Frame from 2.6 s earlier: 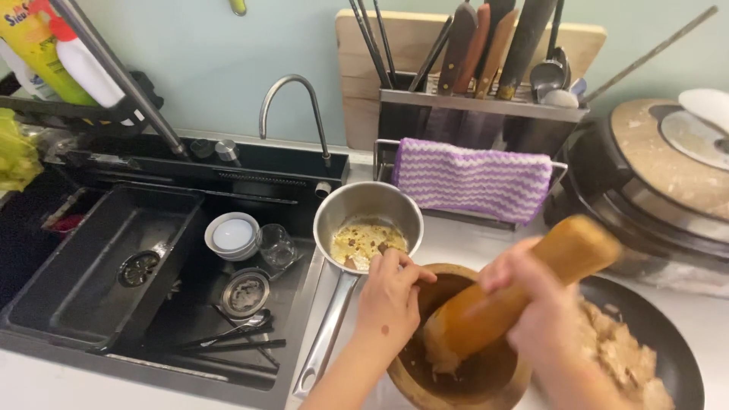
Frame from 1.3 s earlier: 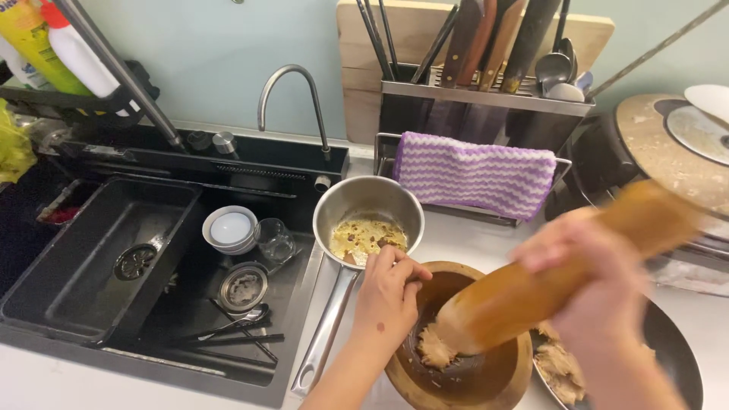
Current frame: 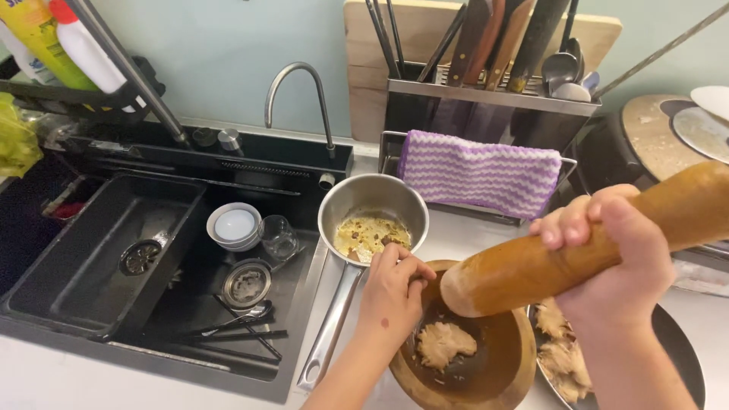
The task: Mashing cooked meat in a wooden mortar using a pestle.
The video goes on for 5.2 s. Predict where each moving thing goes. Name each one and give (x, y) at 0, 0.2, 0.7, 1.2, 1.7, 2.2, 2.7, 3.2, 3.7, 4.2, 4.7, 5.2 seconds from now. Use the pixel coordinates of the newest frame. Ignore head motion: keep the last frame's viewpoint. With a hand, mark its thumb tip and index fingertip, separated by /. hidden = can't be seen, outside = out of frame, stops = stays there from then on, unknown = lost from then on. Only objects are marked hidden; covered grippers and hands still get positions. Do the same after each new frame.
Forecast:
wooden pestle: (592, 241) (502, 287) (535, 273) (593, 260) (589, 259) (623, 262) (642, 278) (614, 266) (518, 283) (519, 294) (562, 288) (704, 336)
wooden mortar: (462, 337) (460, 338) (461, 337) (461, 339) (462, 340) (455, 342) (455, 342) (460, 342) (461, 341) (463, 344) (494, 373) (494, 373)
large flattened piece of meat: (444, 344) (444, 344) (444, 344) (444, 344) (444, 344) (466, 355) (467, 355) (438, 347) (438, 347) (438, 347) (432, 355) (343, 333)
left hand: (418, 282)/(426, 279) (417, 284)/(426, 281) (419, 283)/(424, 280) (421, 282)/(425, 280) (419, 282)/(426, 280) (458, 379)/(446, 333) (476, 348)/(456, 345) (424, 291)/(432, 282) (410, 286)/(425, 279) (408, 289)/(422, 287) (405, 337)/(413, 325) (335, 346)/(324, 323)
right hand: (596, 214)/(588, 230) (498, 247)/(500, 250) (527, 241)/(529, 247) (584, 232)/(580, 244) (588, 228)/(585, 237) (624, 228)/(619, 241) (656, 246)/(642, 260) (632, 232)/(609, 251) (506, 246)/(514, 248) (496, 274)/(504, 271) (572, 254)/(568, 260) outside

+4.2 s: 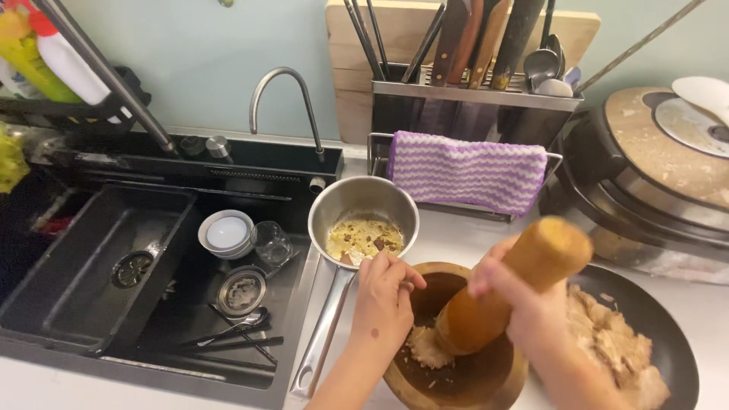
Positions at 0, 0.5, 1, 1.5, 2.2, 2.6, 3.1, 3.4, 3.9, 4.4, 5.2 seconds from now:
wooden pestle: (510, 288) (551, 281) (692, 322) (675, 370) (679, 399) (684, 381) (686, 311) (689, 289) (679, 294) (520, 307) (629, 250)
wooden mortar: (454, 339) (482, 367) (482, 367) (482, 367) (482, 367) (482, 367) (482, 367) (482, 367) (482, 367) (469, 349) (482, 326)
large flattened piece of meat: (428, 346) (427, 352) (338, 334) (479, 334) hidden hidden hidden hidden hidden hidden hidden
small chunk of meat: hidden hidden hidden hidden hidden (407, 333) (489, 354) (457, 353) (456, 344) (460, 336) (468, 320)
left hand: (403, 288)/(417, 286) (402, 335)/(409, 323) (332, 347)/(321, 325) (471, 328)/(461, 297) (396, 338)/(396, 318) (412, 348)/(397, 316) (475, 368)/(466, 350) (441, 330)/(437, 317) (440, 340)/(438, 336) (411, 290)/(428, 282) (420, 276)/(438, 266)
right hand: (488, 269)/(495, 267) (560, 247)/(557, 253) outside outside outside outside outside outside outside/(721, 270) (536, 267)/(542, 260) (689, 201)/(659, 236)

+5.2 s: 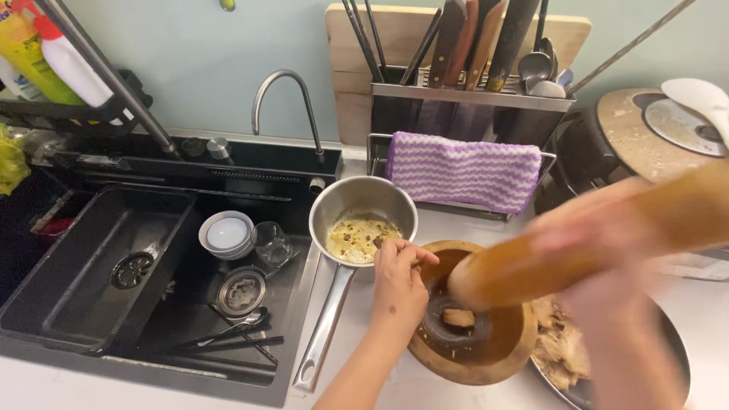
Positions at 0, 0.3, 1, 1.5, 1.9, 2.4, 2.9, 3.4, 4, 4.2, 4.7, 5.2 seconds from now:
wooden pestle: (598, 241) (611, 243) (539, 273) (597, 250) (598, 242) (616, 250) (610, 244) (601, 251) (551, 259) (621, 251) (609, 258) (527, 268)
right hand: (647, 196)/(624, 229) (697, 198)/(669, 228) (532, 244)/(533, 242) (631, 218)/(614, 234) (607, 215)/(597, 228) (600, 219)/(586, 233) outside/(691, 238) (671, 233)/(632, 250) (557, 230)/(549, 235) (695, 219)/(664, 246) (557, 242)/(551, 257) (534, 236)/(531, 240)

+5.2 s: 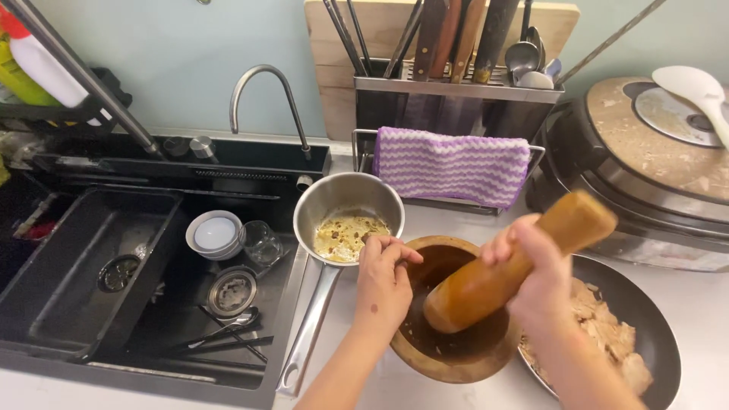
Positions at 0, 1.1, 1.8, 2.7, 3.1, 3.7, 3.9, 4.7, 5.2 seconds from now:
wooden pestle: (516, 264) (595, 236) (559, 234) (591, 238) (587, 240) (493, 270) (577, 237) (555, 247) (606, 241)
left hand: (402, 268)/(416, 263) (399, 264)/(412, 262) (397, 268)/(411, 263) (399, 267)/(411, 263) (397, 266)/(409, 262) (398, 270)/(412, 265) (397, 271)/(411, 266) (396, 270)/(409, 266) (427, 291)/(434, 283)
right hand: (522, 231)/(520, 235) (713, 186)/(668, 218) (578, 194)/(564, 208) (645, 200)/(617, 225) (619, 208)/(593, 228) (486, 243)/(490, 241) (604, 195)/(584, 209) (556, 216)/(555, 229) (653, 209)/(623, 230)

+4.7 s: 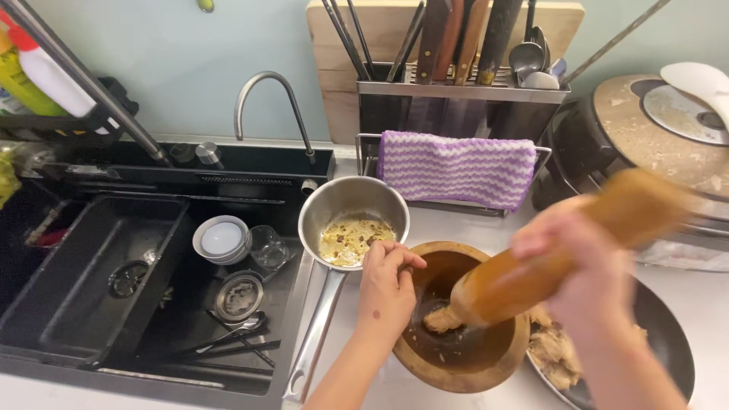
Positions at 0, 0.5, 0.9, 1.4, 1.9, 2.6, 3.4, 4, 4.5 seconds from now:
wooden pestle: (564, 253) (616, 246) (643, 269) (584, 240) (487, 270) (581, 228) (588, 228) (510, 276) (551, 267)
small chunk of meat: (442, 320) (442, 320) (460, 316) (433, 315) stops
left hand: (404, 275)/(417, 271) (435, 296)/(441, 288) (448, 322)/(433, 316) (415, 269)/(420, 251) (410, 269)/(418, 250) stops
right hand: (565, 221)/(564, 234) (664, 215)/(634, 236) (703, 233)/(674, 257) (646, 201)/(610, 220) (475, 239)/(479, 241) (620, 190)/(587, 212) (637, 180)/(616, 202) (570, 226)/(553, 241) (553, 243)/(548, 253)

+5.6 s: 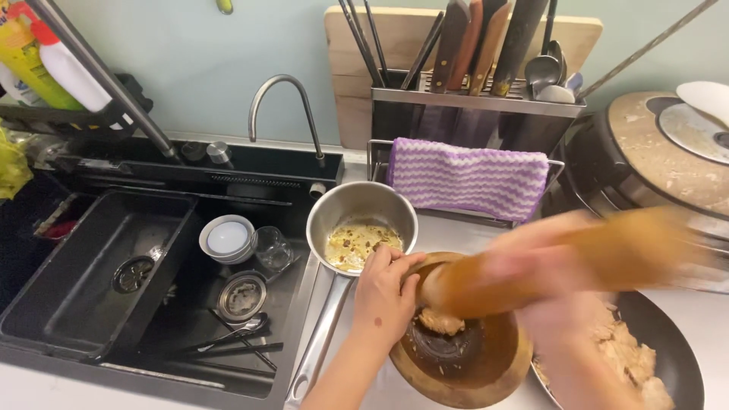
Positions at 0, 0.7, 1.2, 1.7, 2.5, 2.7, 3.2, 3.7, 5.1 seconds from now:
wooden pestle: (558, 264) (568, 242) (577, 247) (588, 255) (613, 262) (630, 282) (638, 263) (590, 243) (574, 238)
small chunk of meat: (441, 321) (441, 321) (441, 321) (441, 321) (456, 339) (457, 340) (437, 313) stops
left hand: (415, 276)/(420, 255) (413, 275)/(419, 253) (413, 275)/(419, 256) (413, 273)/(419, 253) (441, 311)/(445, 304) (447, 323)/(446, 312) (432, 286)/(439, 278) (404, 273)/(416, 256) (403, 274)/(414, 261)
right hand: (529, 244)/(521, 246) (578, 210)/(560, 230) (620, 201)/(593, 217) (635, 219)/(603, 236) (666, 232)/(639, 255) (682, 248)/(655, 274) (703, 207)/(696, 235) (662, 200)/(627, 230) (594, 192)/(585, 211)

